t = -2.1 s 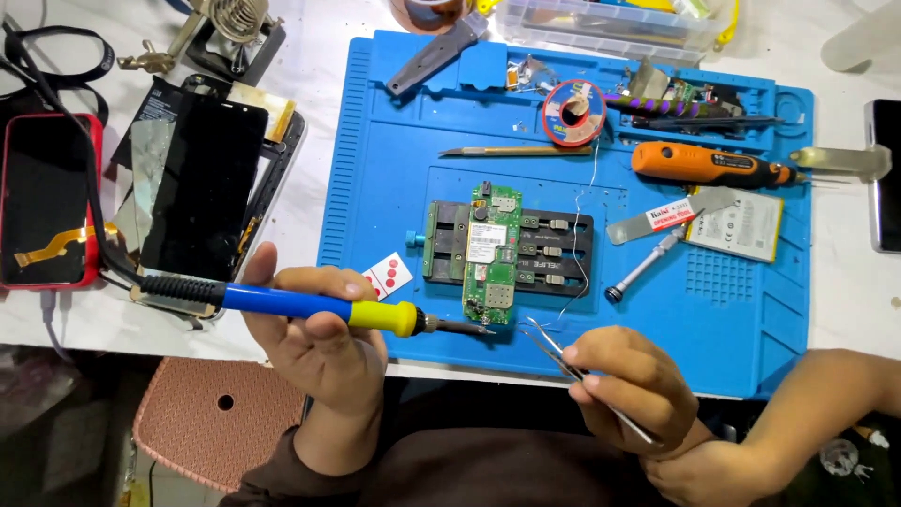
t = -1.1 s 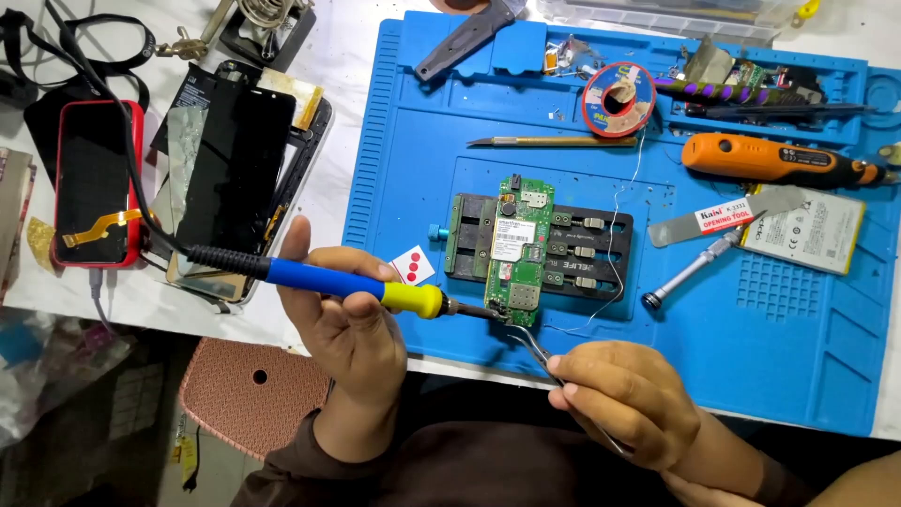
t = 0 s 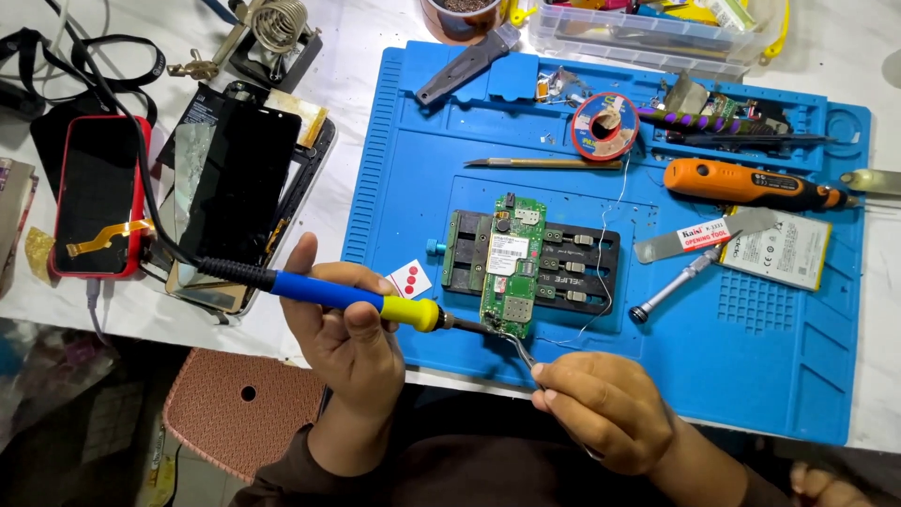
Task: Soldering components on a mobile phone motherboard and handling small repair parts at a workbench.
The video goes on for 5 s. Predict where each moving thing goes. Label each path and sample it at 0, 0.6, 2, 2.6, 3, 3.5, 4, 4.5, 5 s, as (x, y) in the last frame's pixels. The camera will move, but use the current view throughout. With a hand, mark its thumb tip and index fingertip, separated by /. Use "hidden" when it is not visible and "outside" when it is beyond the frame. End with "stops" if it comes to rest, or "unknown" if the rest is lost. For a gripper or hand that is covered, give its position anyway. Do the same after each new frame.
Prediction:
left hand: (356, 307)/(305, 242) (353, 309)/(309, 247) (359, 302)/(305, 244) (355, 305)/(302, 248) (356, 311)/(306, 248) (353, 310)/(310, 246) (349, 310)/(309, 249) (358, 307)/(324, 243) (353, 309)/(317, 246)

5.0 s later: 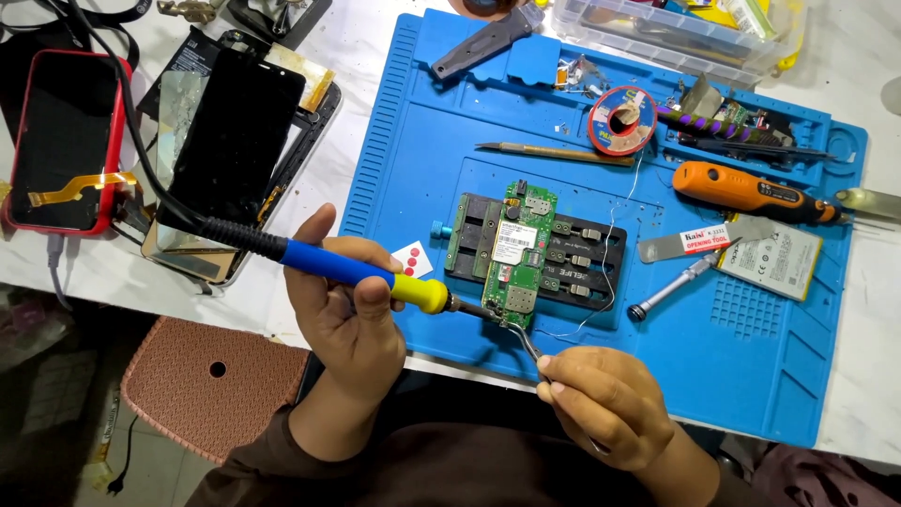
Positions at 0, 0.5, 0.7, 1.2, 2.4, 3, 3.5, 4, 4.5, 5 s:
left hand: (368, 284)/(328, 215) (372, 280)/(337, 214) (370, 283)/(335, 216) (372, 284)/(335, 214) (361, 285)/(319, 218) (361, 285)/(327, 217) (366, 281)/(328, 216) (369, 282)/(335, 216) (362, 285)/(323, 216) (335, 293)/(306, 237)

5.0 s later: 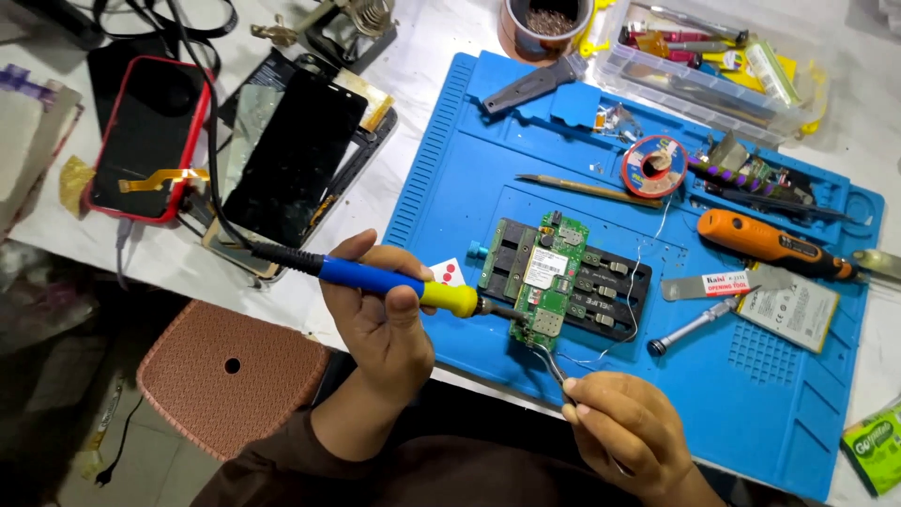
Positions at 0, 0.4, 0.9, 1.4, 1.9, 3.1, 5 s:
blue and yellow soldering iron: (387, 283) (201, 190) (279, 53) (271, 92) (301, 108) (320, 120) (320, 120)
metal tweezers: (572, 399) (571, 395) (578, 402) (588, 406) (593, 399) (689, 284) (689, 284)
left hand: (398, 291)/(372, 240) (188, 207)/(158, 188) (296, 46)/(277, 39) (286, 79)/(272, 80) (324, 157)/(323, 134) (223, 197)/(197, 201) unknown
right hand: (567, 407)/(579, 410) (573, 420)/(584, 425) (586, 437)/(604, 443) (593, 441)/(612, 450) (591, 439)/(607, 444) (705, 374)/(707, 336) outside

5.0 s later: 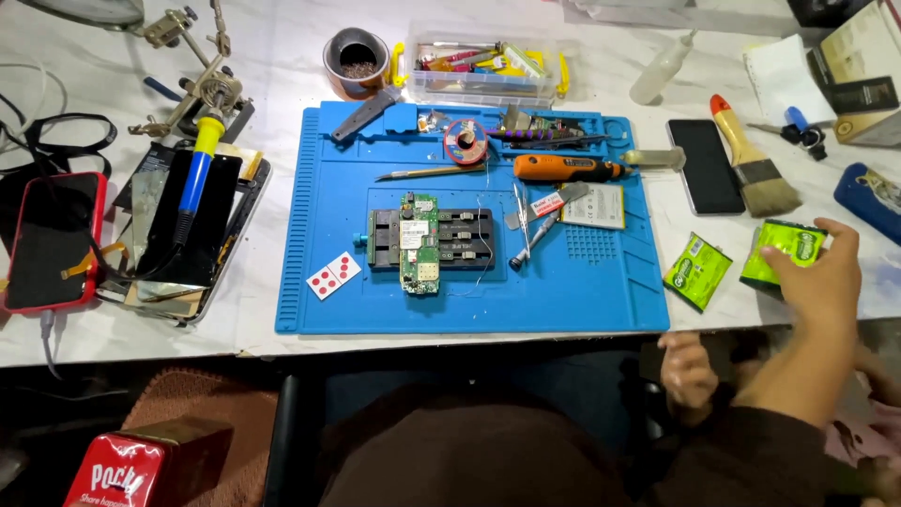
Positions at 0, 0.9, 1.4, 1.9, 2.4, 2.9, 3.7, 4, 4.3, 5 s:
green snack packet: (783, 258) (590, 285) (535, 273) (552, 223) (581, 231) (566, 227) (602, 225) outside outside (889, 277)
round yellow cracker: hidden hidden hidden hidden hidden (581, 224) (617, 238) outside outside outside
right hand: (764, 248)/(817, 223) (605, 273)/(613, 279) (546, 332)/(562, 332) (587, 287)/(574, 259) (576, 230)/(578, 219) (570, 233)/(583, 231) (624, 236)/(635, 240) outside outside outside

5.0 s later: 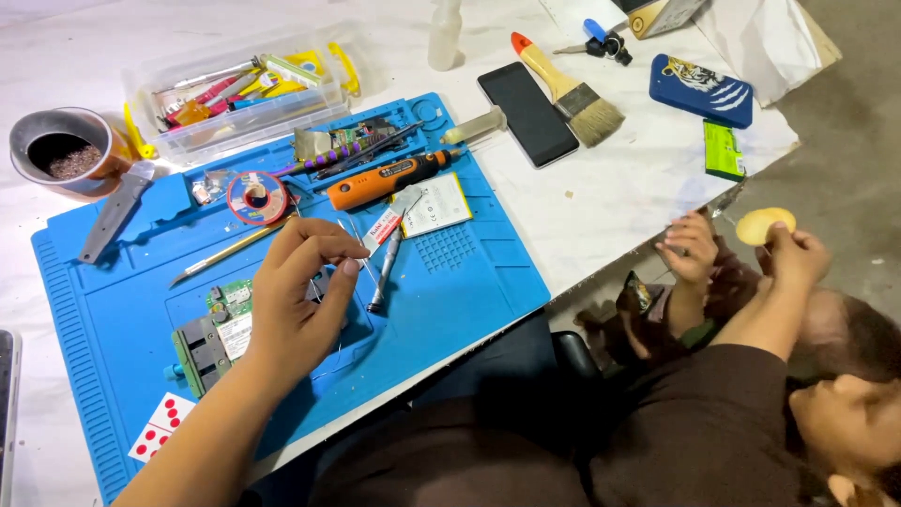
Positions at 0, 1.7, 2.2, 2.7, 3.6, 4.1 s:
red Pocky tin lid: hidden outside outside outside outside (431, 291)
left hand: (349, 257)/(365, 256) outside outside outside outside outside

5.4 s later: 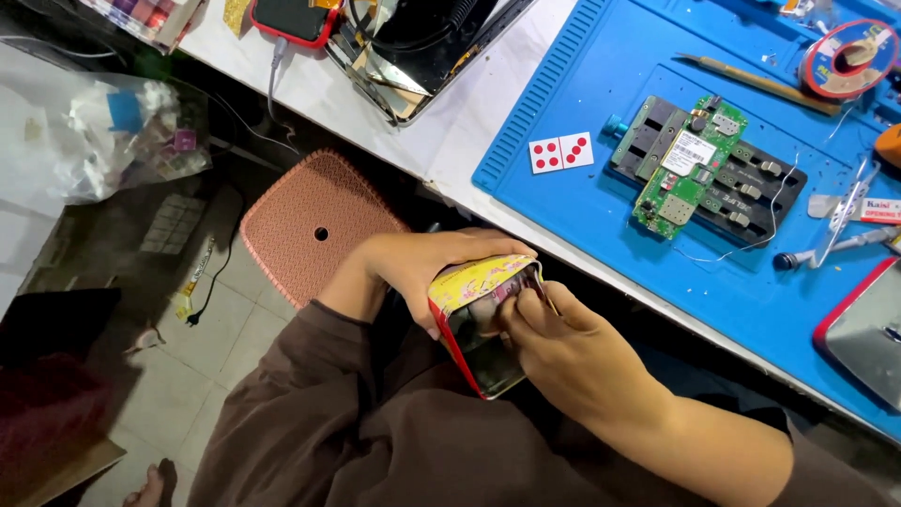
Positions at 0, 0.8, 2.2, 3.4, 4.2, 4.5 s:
red and yellow Pocky tin: (486, 324) (464, 341) (459, 315) (456, 314) (464, 302) (475, 302)
folded banknotes: (496, 307) (459, 366) hidden hidden (422, 275) (429, 265)
left hand: (442, 340)/(529, 258) (489, 337)/(490, 336) (458, 344)/(457, 333) (442, 362)/(437, 367) (476, 311)/(485, 296) (462, 275)/(472, 293)
right hand: (527, 328)/(516, 303) (497, 400)/(503, 365) (526, 369)/(507, 356) (539, 364)/(505, 350) (531, 354)/(519, 338) (546, 343)/(538, 346)

